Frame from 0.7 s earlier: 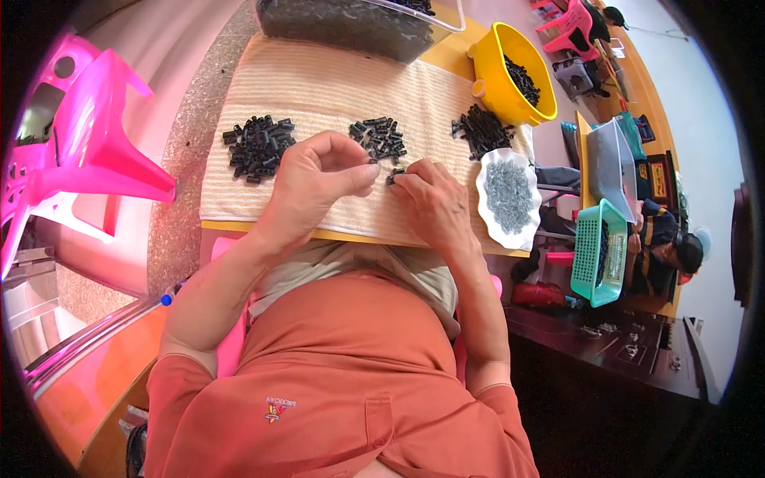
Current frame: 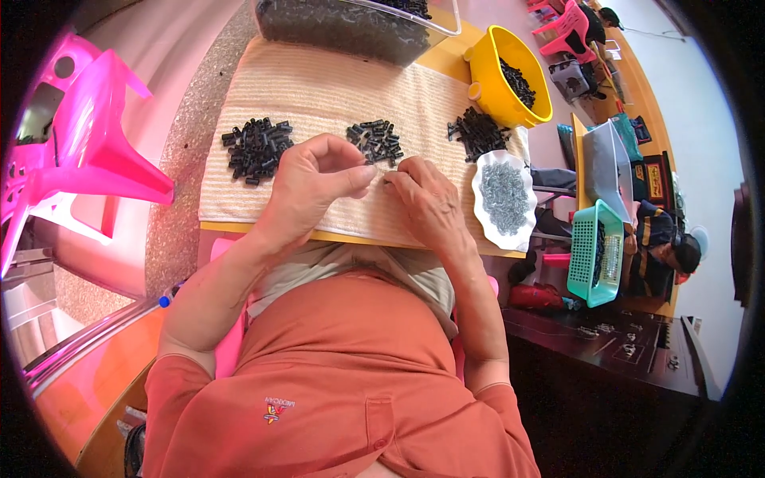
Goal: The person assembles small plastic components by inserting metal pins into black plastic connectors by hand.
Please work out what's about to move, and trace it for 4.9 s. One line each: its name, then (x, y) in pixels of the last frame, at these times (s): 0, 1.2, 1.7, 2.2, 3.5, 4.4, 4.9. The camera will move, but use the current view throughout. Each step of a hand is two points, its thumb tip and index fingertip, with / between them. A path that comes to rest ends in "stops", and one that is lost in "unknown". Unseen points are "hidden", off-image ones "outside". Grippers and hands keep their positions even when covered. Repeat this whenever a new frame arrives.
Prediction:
small metal pin piece: (371, 164) (384, 189) (389, 198) (391, 200) (393, 227) (390, 223) hidden
small black plastic connector: hidden (411, 182) (403, 196) (401, 199) (402, 226) (396, 223) (397, 218)
left hand: (369, 171)/(363, 164) (385, 197)/(378, 190) (389, 204)/(383, 198) (388, 209)/(386, 200) (387, 233)/(387, 209) (385, 231)/(383, 211) (391, 224)/(385, 203)
right hand: (398, 190)/(392, 178) (411, 186)/(410, 174) (402, 206)/(406, 190) (398, 211)/(403, 195) (398, 237)/(399, 227) (394, 233)/(394, 223) (398, 228)/(401, 214)

